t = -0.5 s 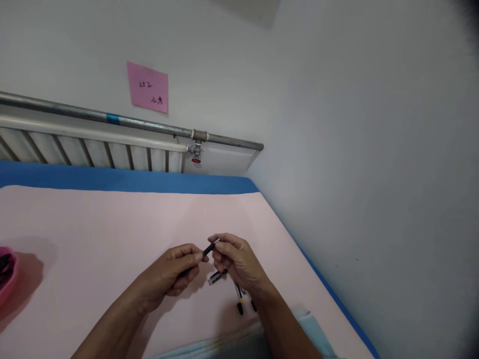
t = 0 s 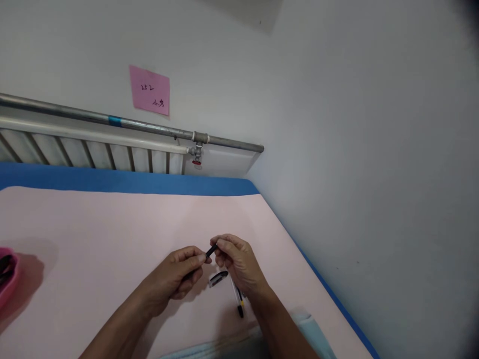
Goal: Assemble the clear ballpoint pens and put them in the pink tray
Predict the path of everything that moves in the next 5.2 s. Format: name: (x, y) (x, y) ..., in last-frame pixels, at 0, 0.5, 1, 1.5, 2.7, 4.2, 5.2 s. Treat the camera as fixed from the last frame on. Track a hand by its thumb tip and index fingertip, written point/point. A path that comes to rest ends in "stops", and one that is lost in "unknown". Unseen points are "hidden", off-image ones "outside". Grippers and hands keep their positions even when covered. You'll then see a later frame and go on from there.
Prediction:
clear ballpoint pen with black grip: (206, 255) (205, 257) (205, 257) (205, 257) (207, 254) (190, 262) (166, 247)
clear pen cap with black clip: (219, 278) (219, 278) (219, 278) (219, 278) (219, 278) (213, 252) (177, 237)
left hand: (205, 253)/(208, 261) (206, 253)/(207, 262) (206, 252)/(206, 261) (208, 253)/(208, 262) (207, 253)/(207, 265) (192, 262)/(188, 273) (173, 245)/(177, 252)
right hand: (218, 239)/(212, 241) (215, 240)/(212, 245) (219, 238)/(213, 241) (218, 240)/(212, 240) (220, 238)/(213, 240) (220, 256)/(210, 252) (209, 254)/(204, 238)

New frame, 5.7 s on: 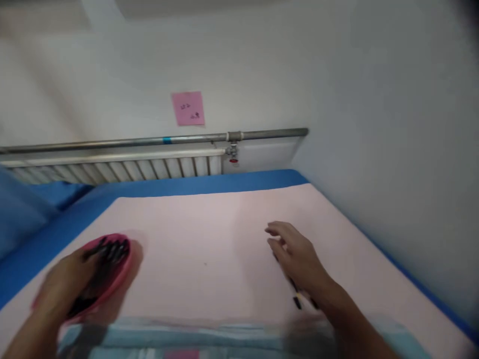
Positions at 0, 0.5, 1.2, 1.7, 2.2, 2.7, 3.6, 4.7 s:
clear ballpoint pen with black grip: (293, 287) (293, 287) (267, 265) (251, 262) (248, 266) (258, 253) (260, 258) (254, 255)
thin black ink refill: hidden hidden hidden hidden (269, 260) (292, 239) (288, 241) (264, 247)
right hand: (274, 239)/(266, 233) (295, 252)/(289, 257) (264, 265)/(263, 262) (289, 256)/(282, 251) (271, 262)/(265, 253) (314, 224)/(319, 221) (311, 224)/(315, 222) (317, 285)/(310, 286)

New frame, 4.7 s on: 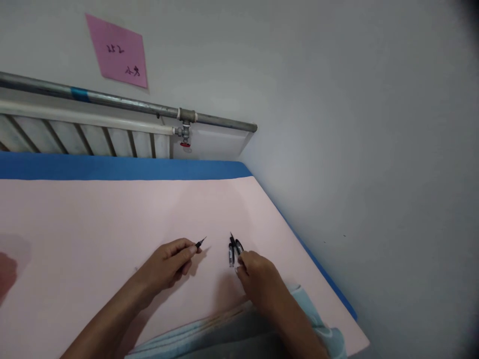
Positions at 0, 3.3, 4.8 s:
clear ballpoint pen with black grip: (189, 253) (166, 237) (196, 257)
thin black ink refill: (203, 240) (176, 222) hidden
small silver pen tip cone: (238, 271) (238, 271) (211, 236)
left hand: (199, 244)/(199, 255) (172, 228)/(177, 234) (206, 249)/(203, 260)

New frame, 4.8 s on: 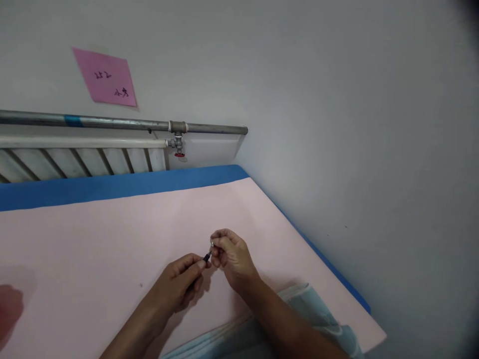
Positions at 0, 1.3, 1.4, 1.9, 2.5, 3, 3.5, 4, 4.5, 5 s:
clear ballpoint pen with black grip: (199, 267) (192, 269) (193, 269) (180, 264) (184, 258) (185, 258) (180, 258) (178, 260) (176, 265) (176, 269)
small silver pen tip cone: (212, 244) (203, 248) (199, 245) (184, 229) hidden hidden hidden hidden hidden hidden
left hand: (208, 258)/(206, 269) (204, 254)/(204, 264) (202, 252)/(203, 264) (185, 241)/(192, 245) (165, 233)/(165, 234) (165, 234)/(162, 235) (158, 235)/(158, 235) (157, 237)/(159, 236) (159, 238)/(161, 236) (162, 239)/(163, 238)
right hand: (215, 240)/(214, 237) (203, 245)/(201, 246) (205, 243)/(199, 240) (198, 250)/(194, 251) (187, 271)/(186, 276) (186, 272)/(189, 263) (188, 272)/(189, 275) (186, 276)/(189, 274) (182, 279)/(180, 286) (183, 280)/(179, 291)

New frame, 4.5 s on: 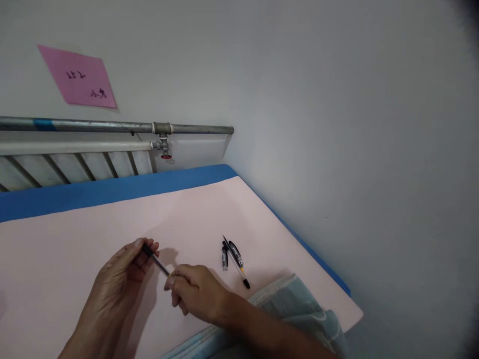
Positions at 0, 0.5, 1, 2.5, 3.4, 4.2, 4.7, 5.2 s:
clear ballpoint pen with black grip: (162, 268) (162, 272) (165, 270) (195, 263) (184, 264) (184, 250) (172, 268) (176, 265)
small silver pen tip cone: hidden hidden hidden (172, 263) (160, 259) (159, 235) hidden hidden
clear pen cap with black clip: (225, 257) (225, 257) (225, 257) (219, 250) (186, 277) (173, 268) (146, 246) (146, 244)
left hand: (143, 242)/(145, 241) (146, 243)/(148, 242) (149, 241)/(149, 242) (190, 284)/(192, 299) (187, 283)/(180, 297) (177, 259)/(180, 254) (146, 240)/(149, 232) (145, 240)/(143, 232)
right hand: (169, 282)/(167, 290) (169, 283)/(165, 295) (172, 279)/(167, 290) (206, 268)/(202, 268) (191, 269)/(192, 271) (188, 259)/(183, 257) (178, 275)/(180, 287) (179, 272)/(182, 285)

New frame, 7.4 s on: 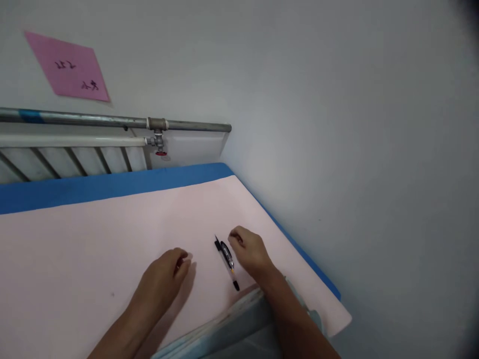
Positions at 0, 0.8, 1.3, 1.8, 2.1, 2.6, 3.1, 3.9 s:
clear pen barrel with black grip: (228, 265) (189, 286) (168, 280) (133, 250) (113, 254) (115, 253) (116, 253) (157, 253)
thin black ink refill: (225, 255) (225, 255) (187, 292) outside outside outside outside (195, 223)
left hand: (188, 258)/(189, 261) (200, 262)/(197, 276) (179, 247)/(188, 251) (137, 230)/(142, 230) (122, 229)/(127, 228) (123, 230)/(128, 230) (124, 230)/(129, 230) (163, 243)/(170, 243)
right hand: (232, 239)/(230, 243) (208, 280)/(205, 283) (210, 265)/(203, 259) (130, 354)/(136, 339) outside outside outside (197, 221)/(198, 222)

